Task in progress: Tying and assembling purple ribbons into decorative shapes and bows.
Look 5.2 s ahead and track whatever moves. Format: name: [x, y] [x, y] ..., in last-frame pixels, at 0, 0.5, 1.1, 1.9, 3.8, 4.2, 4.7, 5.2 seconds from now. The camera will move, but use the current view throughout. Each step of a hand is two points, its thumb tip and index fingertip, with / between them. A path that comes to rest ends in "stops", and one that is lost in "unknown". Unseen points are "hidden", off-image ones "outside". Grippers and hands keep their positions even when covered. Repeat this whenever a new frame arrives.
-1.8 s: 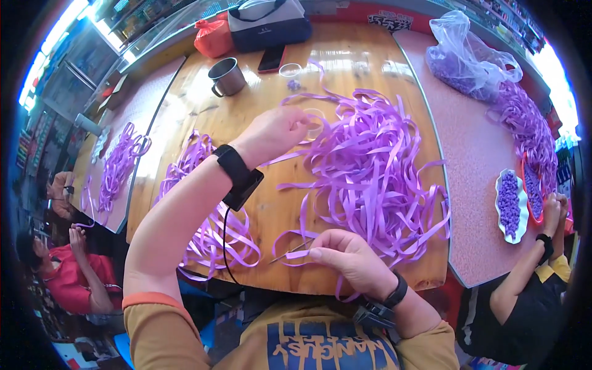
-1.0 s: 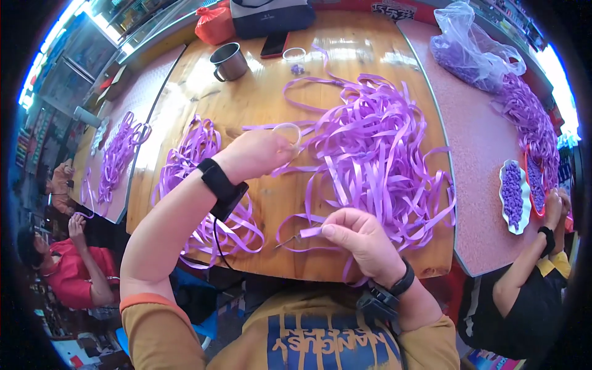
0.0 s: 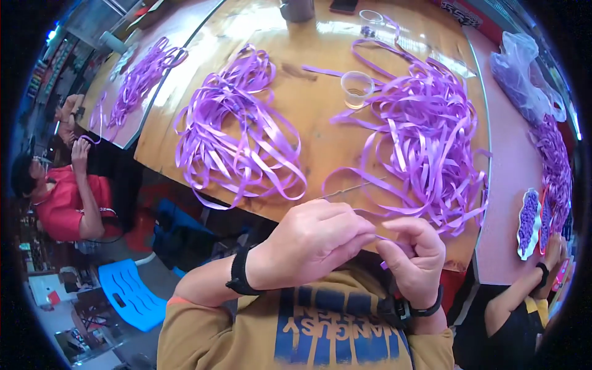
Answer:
purple satin ribbon: [377, 238] [365, 240] [357, 250] [362, 258] [367, 261] [368, 261] [356, 274] [338, 222]
left hand: [363, 241]/[370, 228] [351, 244]/[363, 231] [346, 253]/[335, 253] [357, 257]/[351, 258] [360, 259]/[359, 256] [348, 260]/[355, 251] [350, 268]/[349, 264] [175, 162]/[187, 159]
right hand: [381, 242]/[384, 233] [369, 248]/[371, 240] [370, 253]/[371, 245] [364, 261]/[368, 252] [372, 263]/[378, 257] [373, 269]/[380, 263] [359, 283]/[368, 278] [438, 264]/[440, 256]

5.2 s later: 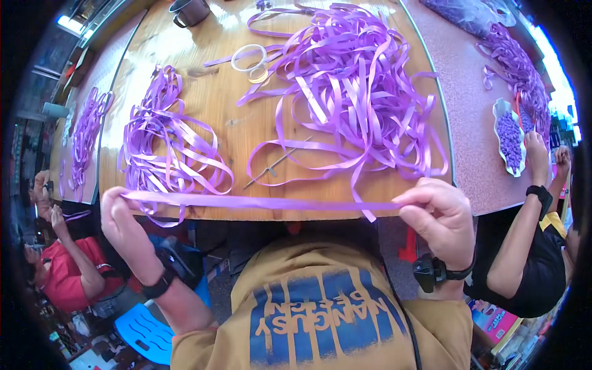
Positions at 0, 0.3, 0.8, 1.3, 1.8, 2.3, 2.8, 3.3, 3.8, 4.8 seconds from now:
purple satin ribbon: [259, 203] [257, 202] [309, 252] [322, 215] [229, 201] [222, 204] [215, 226] [252, 250] [228, 229] [291, 252]
left hand: [117, 200]/[127, 193] [91, 196]/[96, 187] [251, 239]/[244, 207] [259, 234]/[258, 223] [95, 232]/[101, 227] [94, 239]/[89, 221] [95, 237]/[93, 224] [208, 237]/[209, 223] [132, 222]/[133, 213] [285, 261]/[279, 253]
right hand: [401, 213]/[401, 204] [429, 214]/[424, 196] [375, 231]/[363, 202] [424, 182]/[417, 178] [512, 142]/[506, 131] [505, 140]/[499, 125] [502, 150]/[502, 153] [311, 225]/[309, 199] [439, 150]/[424, 141] [305, 255]/[296, 243]

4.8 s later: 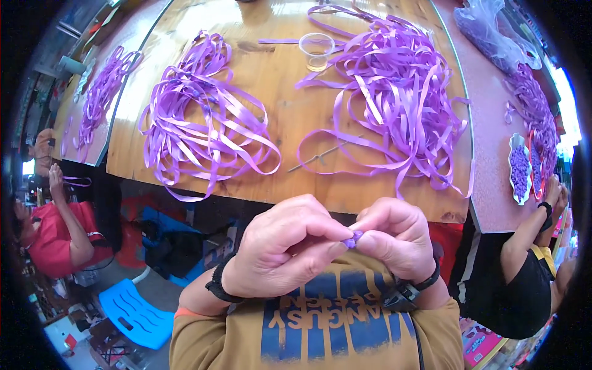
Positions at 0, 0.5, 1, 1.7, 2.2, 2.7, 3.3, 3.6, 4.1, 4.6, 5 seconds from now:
purple satin ribbon: [352, 239] [347, 231] [346, 233] [354, 228] [357, 224] [352, 222] [362, 235] [355, 241] [358, 237] [350, 240] [356, 250]
left hand: [343, 248]/[345, 237] [334, 231]/[338, 223] [334, 235]/[341, 228] [340, 232]/[349, 222] [337, 230]/[349, 223] [351, 225]/[351, 209] [351, 237]/[363, 230] [345, 242]/[354, 235] [347, 242]/[358, 234] [344, 247]/[347, 231] [340, 255]/[354, 244]
right hand: [365, 242]/[355, 231] [357, 241]/[353, 229] [355, 238]/[348, 228] [356, 236]/[354, 227] [354, 236]/[355, 225] [360, 235]/[362, 225] [367, 242]/[365, 233] [365, 246]/[363, 240] [365, 238]/[365, 237] [355, 248]/[356, 242] [360, 253]/[365, 263]

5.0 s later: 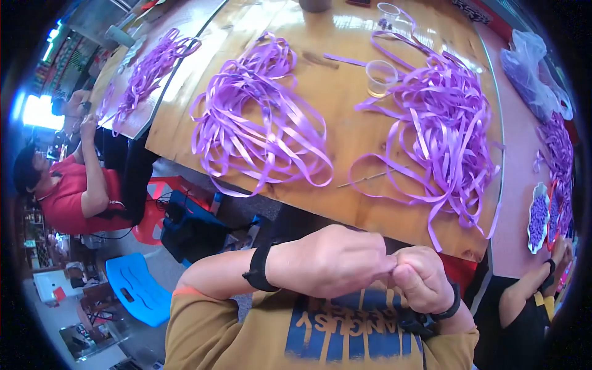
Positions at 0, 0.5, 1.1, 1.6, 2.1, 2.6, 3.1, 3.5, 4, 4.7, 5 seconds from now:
purple satin ribbon: [389, 269] [314, 228] hidden hidden hidden hidden hidden hidden hidden hidden hidden
purple satin ribbon: [376, 155] [376, 155] [376, 155] [389, 164] [398, 178] [305, 140] [222, 115] [262, 211] [313, 214] [416, 219] [425, 210]
left hand: [373, 272]/[389, 264] [229, 124]/[239, 109] [296, 116]/[302, 91] [363, 160]/[363, 149] [373, 184]/[371, 181] [236, 166]/[248, 176] [185, 134]/[197, 145] [122, 136]/[125, 140] [136, 152]/[142, 137] [430, 232]/[444, 219] [397, 99]/[390, 88]
right hand: [394, 272]/[394, 283] [411, 234]/[415, 208] [412, 250]/[406, 231] [444, 228]/[448, 209] [442, 227]/[455, 198] [385, 234]/[387, 198] [331, 250]/[327, 218] [359, 249]/[348, 243] [432, 253]/[422, 241] [429, 241]/[423, 209] [445, 224]/[441, 218]

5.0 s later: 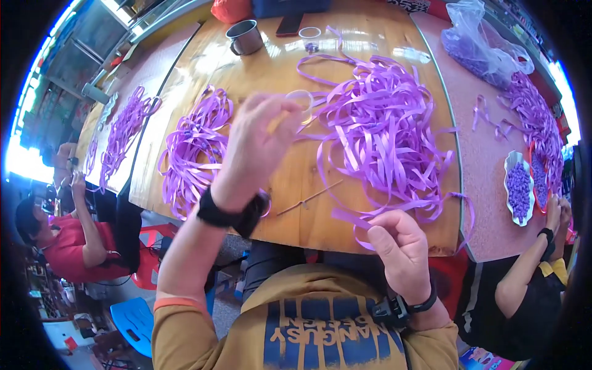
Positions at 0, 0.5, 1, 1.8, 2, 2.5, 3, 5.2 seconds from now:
purple satin ribbon: [356, 220] [381, 215] [356, 232] [318, 255] [328, 256] [318, 245] [325, 263] [338, 263]
left hand: [302, 126]/[297, 117] [311, 122]/[302, 113] [345, 242]/[346, 231] [305, 257]/[310, 245] [314, 261]/[311, 255] [302, 257]/[306, 256] [316, 269]/[312, 265] [326, 265]/[330, 260]
right hand: [374, 230]/[370, 224] [397, 224]/[397, 222] [373, 240]/[372, 235] [329, 261]/[331, 254] [329, 261]/[332, 256] [313, 263]/[310, 254] [329, 267]/[322, 256] [342, 260]/[338, 257]

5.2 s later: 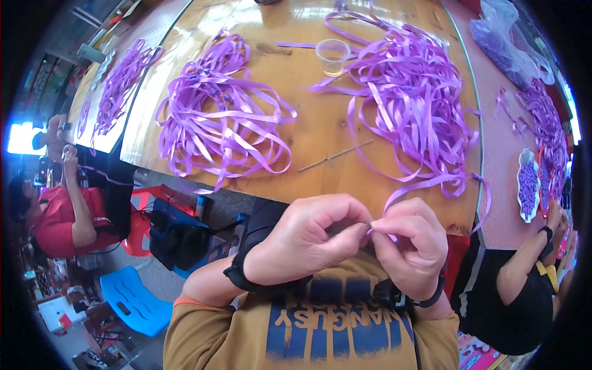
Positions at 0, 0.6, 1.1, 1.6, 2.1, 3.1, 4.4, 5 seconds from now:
purple satin ribbon: [371, 231] [351, 231] [352, 242] [432, 256] [380, 229] [324, 232] [318, 237] [316, 215]
left hand: [361, 233]/[364, 227] [326, 222]/[333, 220] [330, 236]/[343, 229] [368, 277]/[380, 271] [248, 230]/[251, 223] [296, 248]/[296, 245] [311, 240]/[315, 228] [318, 224]/[316, 222]
right hand: [377, 228]/[379, 224] [361, 238]/[366, 232] [354, 249]/[358, 245] [534, 246]/[523, 237] [546, 205]/[540, 204] [353, 242]/[353, 219] [327, 247]/[328, 239] [324, 241]/[325, 233]

